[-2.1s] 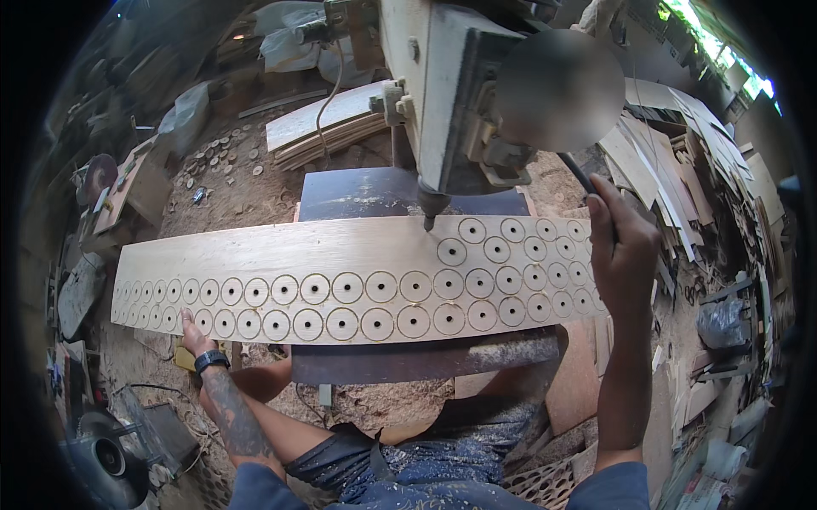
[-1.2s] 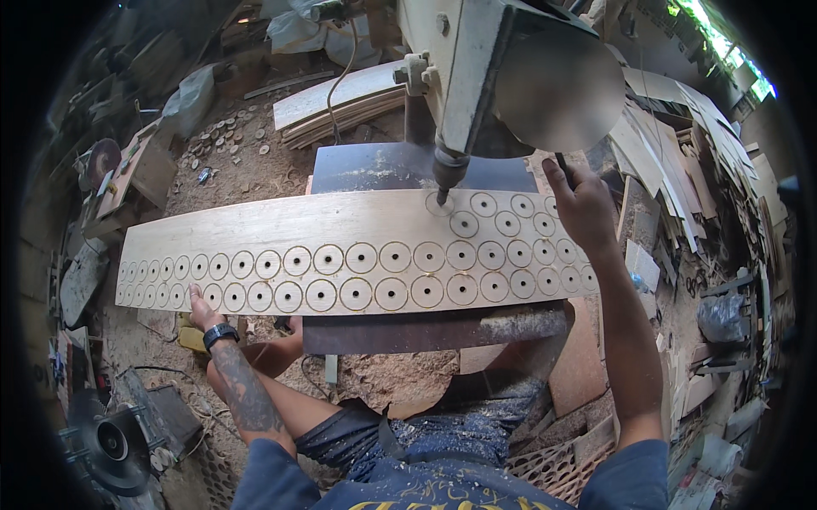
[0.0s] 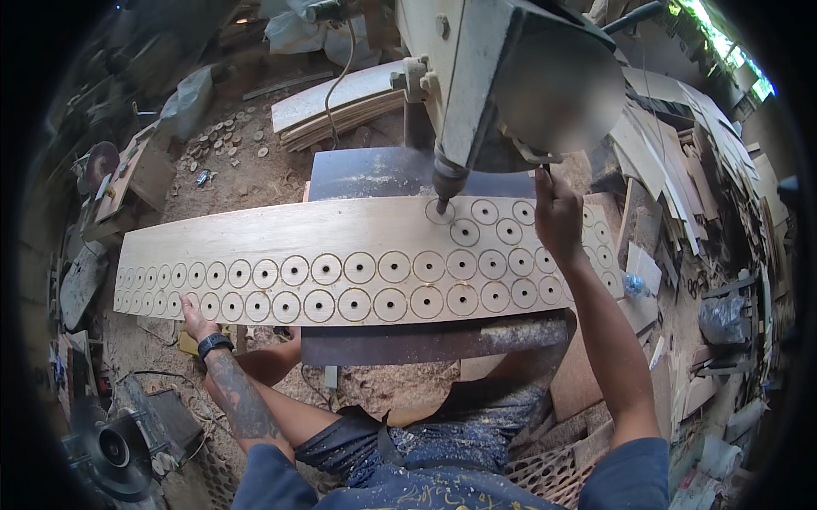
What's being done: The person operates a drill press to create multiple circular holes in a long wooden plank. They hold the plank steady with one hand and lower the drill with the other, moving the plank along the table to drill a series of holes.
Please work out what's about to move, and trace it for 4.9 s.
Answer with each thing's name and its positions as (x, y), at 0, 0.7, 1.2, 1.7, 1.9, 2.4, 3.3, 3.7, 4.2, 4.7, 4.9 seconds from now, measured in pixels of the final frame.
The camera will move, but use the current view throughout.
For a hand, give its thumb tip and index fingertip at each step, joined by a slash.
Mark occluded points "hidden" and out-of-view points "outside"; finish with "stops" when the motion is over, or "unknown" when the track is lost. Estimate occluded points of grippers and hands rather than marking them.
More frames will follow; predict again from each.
long wooden plank with circular cuts: (369, 260) (377, 250) (380, 242) (380, 241) (379, 240) (380, 240) (381, 243) (381, 243) (381, 240) (372, 257) (376, 254)
black drill press feed lever: (546, 173) hidden hidden hidden (631, 129) (593, 181) (554, 182) (545, 183) (600, 159) (606, 80) (605, 46)
left hand: (179, 293)/(194, 289) (178, 299)/(196, 301) (179, 293)/(196, 293) (180, 292)/(195, 293) (180, 292)/(195, 292) (182, 293)/(197, 294) (183, 286)/(202, 292) (184, 287)/(200, 293) (185, 285)/(203, 290) (190, 298)/(205, 301) (192, 298)/(206, 302)

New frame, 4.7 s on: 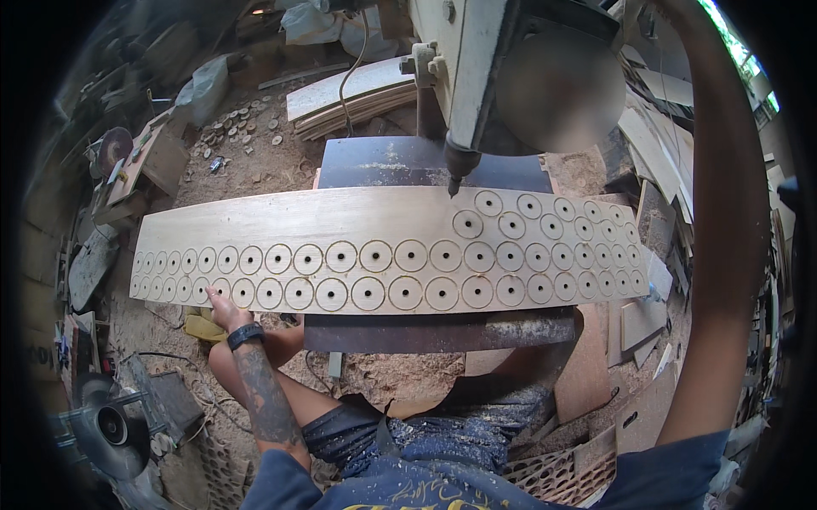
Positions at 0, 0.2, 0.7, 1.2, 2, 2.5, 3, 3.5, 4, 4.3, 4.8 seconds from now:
long wooden plank with circular cuts: (389, 250) (394, 247) (394, 250) (395, 248) (395, 248) (396, 248) (396, 251) (396, 247) (401, 244) (402, 234) (403, 236)
black drill press feed lever: (627, 108) (630, 78) (626, 5) (616, 139) (586, 142) (574, 161) (560, 168) (556, 162) (627, 11) outside outside
left hand: (207, 283)/(221, 287) (209, 284)/(222, 288) (209, 285)/(224, 285) (209, 284)/(225, 285) (209, 287)/(222, 287) (209, 287)/(226, 289) (210, 287)/(228, 289) (211, 285)/(227, 287) (214, 281)/(233, 284) (219, 277)/(240, 279) (218, 276)/(234, 277)
right hand: outside outside outside (629, 154)/(633, 167) (586, 161)/(603, 185) (559, 167)/(566, 191) (545, 168)/(551, 189) (542, 164)/(548, 183) outside outside outside

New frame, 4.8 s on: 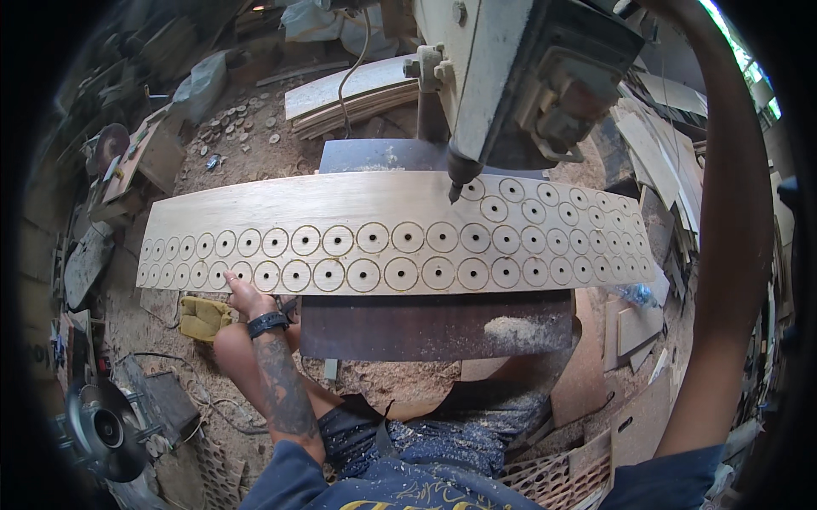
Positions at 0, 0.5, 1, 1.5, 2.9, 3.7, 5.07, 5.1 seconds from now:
black drill press feed lever: (629, 10) (645, 38) (620, 137) (606, 156) (564, 182) (600, 158) hidden hidden
left hand: (223, 269)/(238, 271) (223, 268)/(239, 272) (223, 267)/(237, 272) (223, 269)/(239, 274) (224, 268)/(240, 273) (209, 261)/(225, 253) (218, 284)/(238, 290) (218, 284)/(237, 289)
right hand: outside (629, 5)/(649, 27) (638, 159)/(647, 153) (623, 191)/(628, 177) (551, 178)/(555, 200) (602, 183)/(609, 192) outside outside

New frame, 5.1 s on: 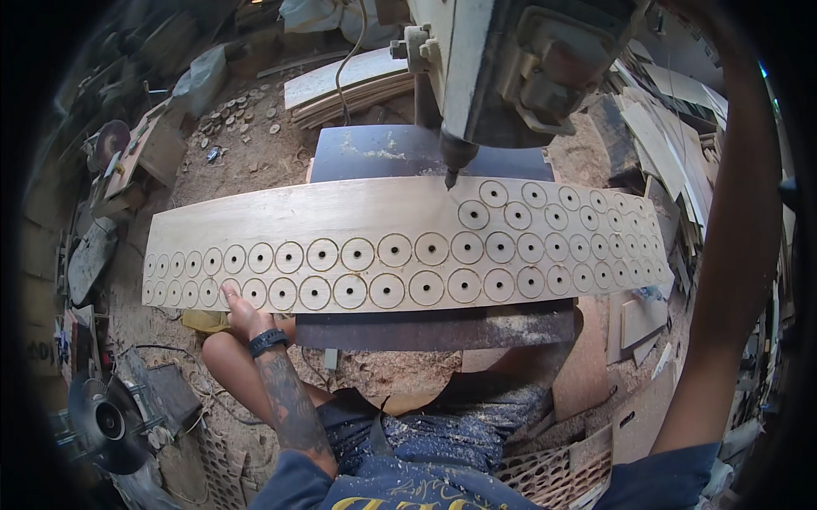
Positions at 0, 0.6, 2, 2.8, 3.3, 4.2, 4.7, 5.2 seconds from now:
long wooden plank with circular cuts: (408, 242) (408, 244) (407, 247) (412, 253) (414, 251) (414, 246) (428, 231) (423, 228)
black drill press feed lever: hidden (646, 7) (607, 145) (591, 167) (570, 165) (602, 145) outside (659, 16)
left hand: (221, 282)/(240, 286) (221, 273)/(237, 270) (150, 257)/(140, 275) (149, 254)/(146, 279) (151, 257)/(147, 281) (159, 259)/(143, 274) (171, 243)/(149, 264) (168, 239)/(153, 259)
right hand: outside outside (615, 158)/(628, 188) (573, 160)/(577, 193) (558, 154)/(559, 177) (593, 152)/(604, 166) outside outside

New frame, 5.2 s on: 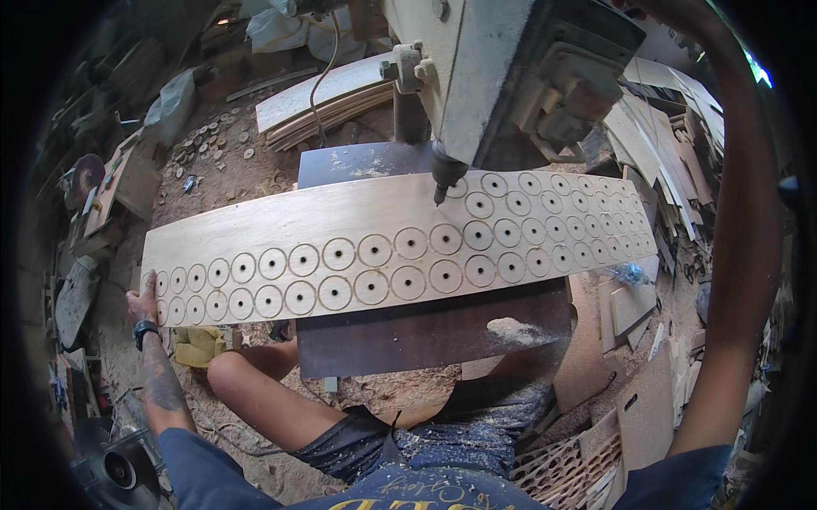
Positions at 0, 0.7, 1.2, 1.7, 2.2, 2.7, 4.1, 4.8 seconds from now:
black drill press feed lever: (632, 13) (634, 14) (630, 13) (634, 31) (606, 144) (589, 154) (549, 186) (630, 12)
right hand: outside outside outside/(620, 4) (617, 16)/(635, 28) (619, 162)/(627, 172) (590, 168)/(606, 185) (533, 173)/(537, 196) outside

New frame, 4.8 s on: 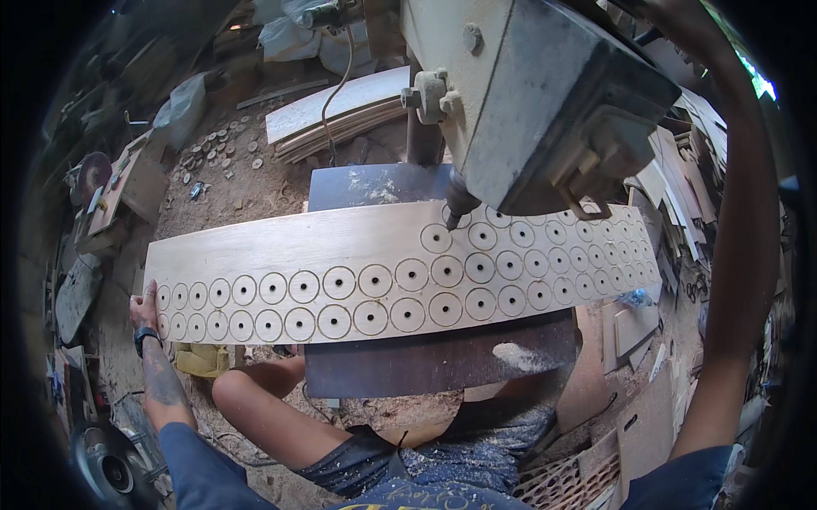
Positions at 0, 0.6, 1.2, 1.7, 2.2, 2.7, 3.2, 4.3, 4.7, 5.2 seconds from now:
long wooden plank with circular cuts: (410, 268) (418, 280) (419, 276) (419, 276) (419, 275) (418, 275) (421, 277) (420, 271) (422, 272) (435, 253)
black drill press feed lever: (647, 36) (637, 10) (650, 27) (634, 127) (613, 169) (601, 170) (583, 188) (561, 187) (637, 36) (646, 30)
left hand: (155, 280)/(147, 302) (163, 275)/(155, 299) (164, 277)/(154, 299) (164, 277)/(155, 299) (165, 277)/(155, 300) (165, 278)/(156, 301) (165, 278)/(156, 301) (169, 281)/(154, 296) (170, 285)/(154, 302) (182, 266)/(165, 285)
right hand: (640, 3)/(647, 14) outside outside/(635, 7) (649, 137)/(655, 141) (619, 181)/(625, 178) (610, 192)/(615, 202) (566, 185)/(572, 207) (546, 182)/(555, 199) outside/(634, 7) outside/(642, 1)

